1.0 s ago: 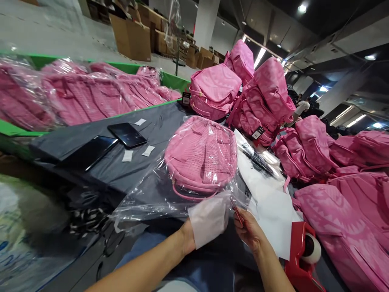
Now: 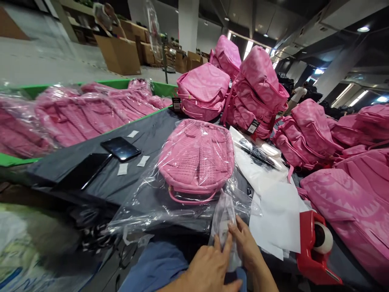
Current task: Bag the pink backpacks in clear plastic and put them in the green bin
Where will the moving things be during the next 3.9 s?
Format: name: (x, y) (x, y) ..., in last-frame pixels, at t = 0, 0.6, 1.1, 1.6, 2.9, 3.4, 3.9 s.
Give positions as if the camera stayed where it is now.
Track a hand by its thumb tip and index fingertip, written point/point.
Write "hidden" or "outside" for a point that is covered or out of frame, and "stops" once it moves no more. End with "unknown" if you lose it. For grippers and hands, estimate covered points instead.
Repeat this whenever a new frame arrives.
black and red hang tags: (225, 235) (225, 235) (216, 246) hidden (225, 239) (226, 240) hidden
white tissue paper sheet: (224, 231) (223, 247) (225, 245) (222, 240) (209, 258) (217, 263) (227, 262)
right hand: (228, 223)/(223, 217) (229, 229)/(227, 224) (232, 229)/(227, 230) (215, 233)/(222, 226) (232, 240)/(234, 241) (230, 237)/(233, 245) (235, 269)/(234, 254)

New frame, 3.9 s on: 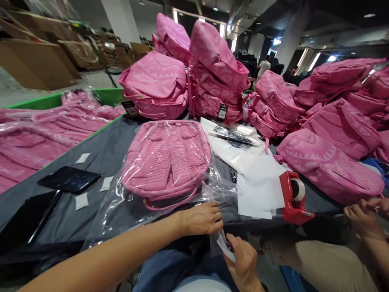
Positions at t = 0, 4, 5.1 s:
pink backpack in clear plastic bag: (167, 161) (179, 170) (174, 171)
left hand: (221, 224)/(217, 225) (73, 257)/(96, 258) (93, 225)/(91, 213)
right hand: (230, 244)/(227, 232) (249, 198)/(250, 198) (235, 186)/(236, 190)

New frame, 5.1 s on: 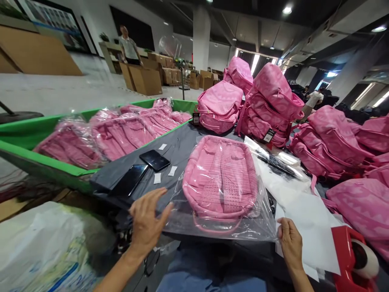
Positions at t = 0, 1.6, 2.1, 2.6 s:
pink backpack in clear plastic bag: (220, 178) (218, 181) (215, 178) (213, 176)
left hand: (174, 203)/(172, 192) (204, 206)/(200, 205) unknown
right hand: (282, 217)/(277, 222) (380, 279)/(384, 289) (381, 282)/outside (329, 276)/outside

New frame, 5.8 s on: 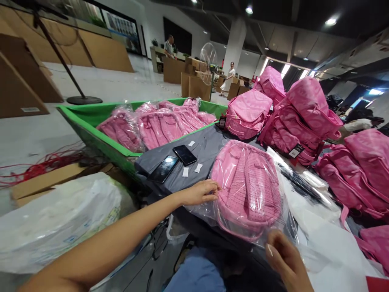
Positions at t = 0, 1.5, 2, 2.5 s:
pink backpack in clear plastic bag: (246, 188) (249, 188) (226, 133) (199, 70)
left hand: (219, 199)/(214, 200) (222, 168)/(218, 175) unknown

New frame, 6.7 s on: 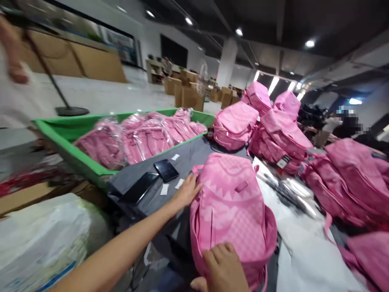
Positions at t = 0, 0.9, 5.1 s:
left hand: (206, 182)/(203, 176) (217, 256)/(222, 255) unknown
right hand: (190, 285)/(206, 266) outside/(216, 291) unknown

